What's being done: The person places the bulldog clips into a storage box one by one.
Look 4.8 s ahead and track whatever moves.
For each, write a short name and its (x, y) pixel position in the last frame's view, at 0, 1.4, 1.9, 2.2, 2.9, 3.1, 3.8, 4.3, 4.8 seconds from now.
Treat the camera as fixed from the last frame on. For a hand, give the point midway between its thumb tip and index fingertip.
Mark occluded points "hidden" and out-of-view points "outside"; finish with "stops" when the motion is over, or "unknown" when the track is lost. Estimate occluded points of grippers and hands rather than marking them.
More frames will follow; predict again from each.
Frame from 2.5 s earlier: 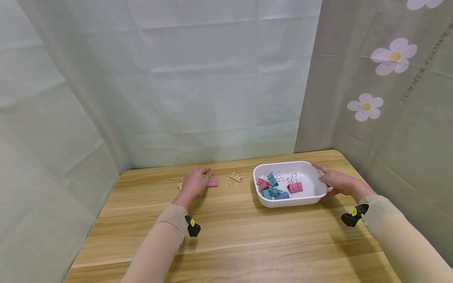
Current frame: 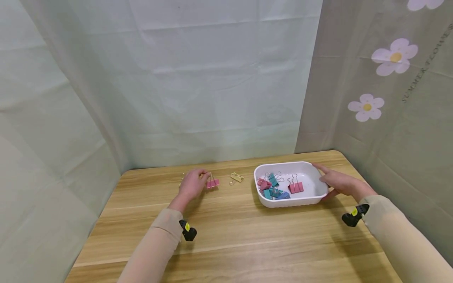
pink binder clip: (212, 183) (225, 176) (230, 175) (234, 175) (243, 176) (246, 177) (257, 180) (260, 180) (264, 180)
left hand: (201, 175) (216, 167) (222, 166) (225, 166) (235, 166) (238, 168) (248, 171) (252, 171) (256, 171)

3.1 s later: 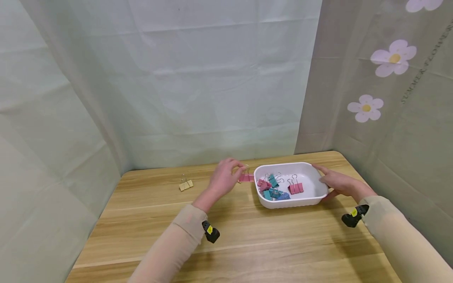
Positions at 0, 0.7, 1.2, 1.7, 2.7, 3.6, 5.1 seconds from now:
pink binder clip: (246, 178) (257, 180) (260, 180) (264, 181) (275, 186) stops
left hand: (238, 168) (248, 171) (251, 172) (256, 172) (265, 167) (253, 165) (227, 167)

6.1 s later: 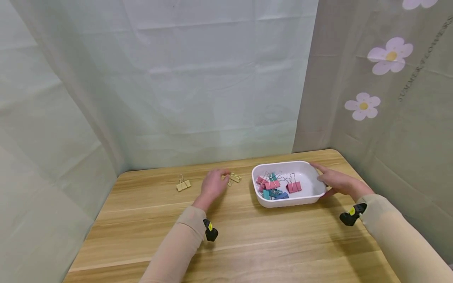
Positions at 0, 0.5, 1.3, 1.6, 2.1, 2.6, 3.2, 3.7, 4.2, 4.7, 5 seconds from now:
yellow binder clip: (235, 178) (235, 180) (231, 184) stops
left hand: (222, 174) (223, 176) (220, 182) (219, 184) (217, 181) (217, 183) (218, 184) (216, 183) stops

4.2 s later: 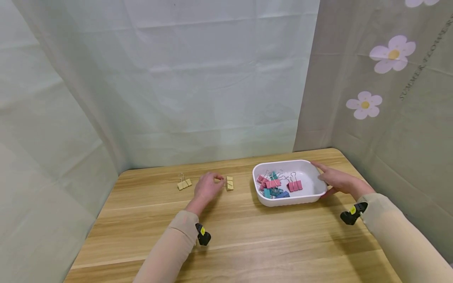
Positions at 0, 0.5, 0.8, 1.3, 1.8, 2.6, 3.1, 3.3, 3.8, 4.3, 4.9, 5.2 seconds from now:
yellow binder clip: (230, 183) (231, 183) (230, 184) (230, 184) (231, 181) (233, 174) (235, 171) (236, 170) (238, 165) (241, 161) (248, 158) (253, 159)
left hand: (216, 181) (216, 181) (216, 180) (216, 179) (217, 175) (218, 169) (220, 166) (220, 165) (223, 161) (225, 156) (232, 154) (237, 154)

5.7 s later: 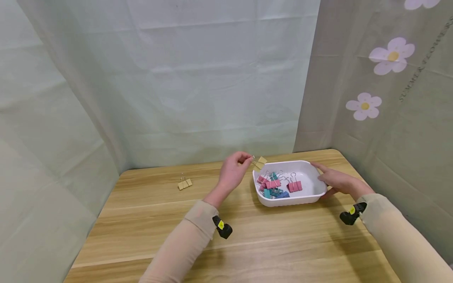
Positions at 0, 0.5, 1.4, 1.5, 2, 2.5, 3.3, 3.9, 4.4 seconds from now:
yellow binder clip: (260, 164) (267, 168) (276, 175) (276, 175) (279, 177) (286, 187) stops
left hand: (245, 159) (253, 162) (262, 168) (262, 169) (266, 170) (269, 168) (271, 168) (268, 168) (262, 167)

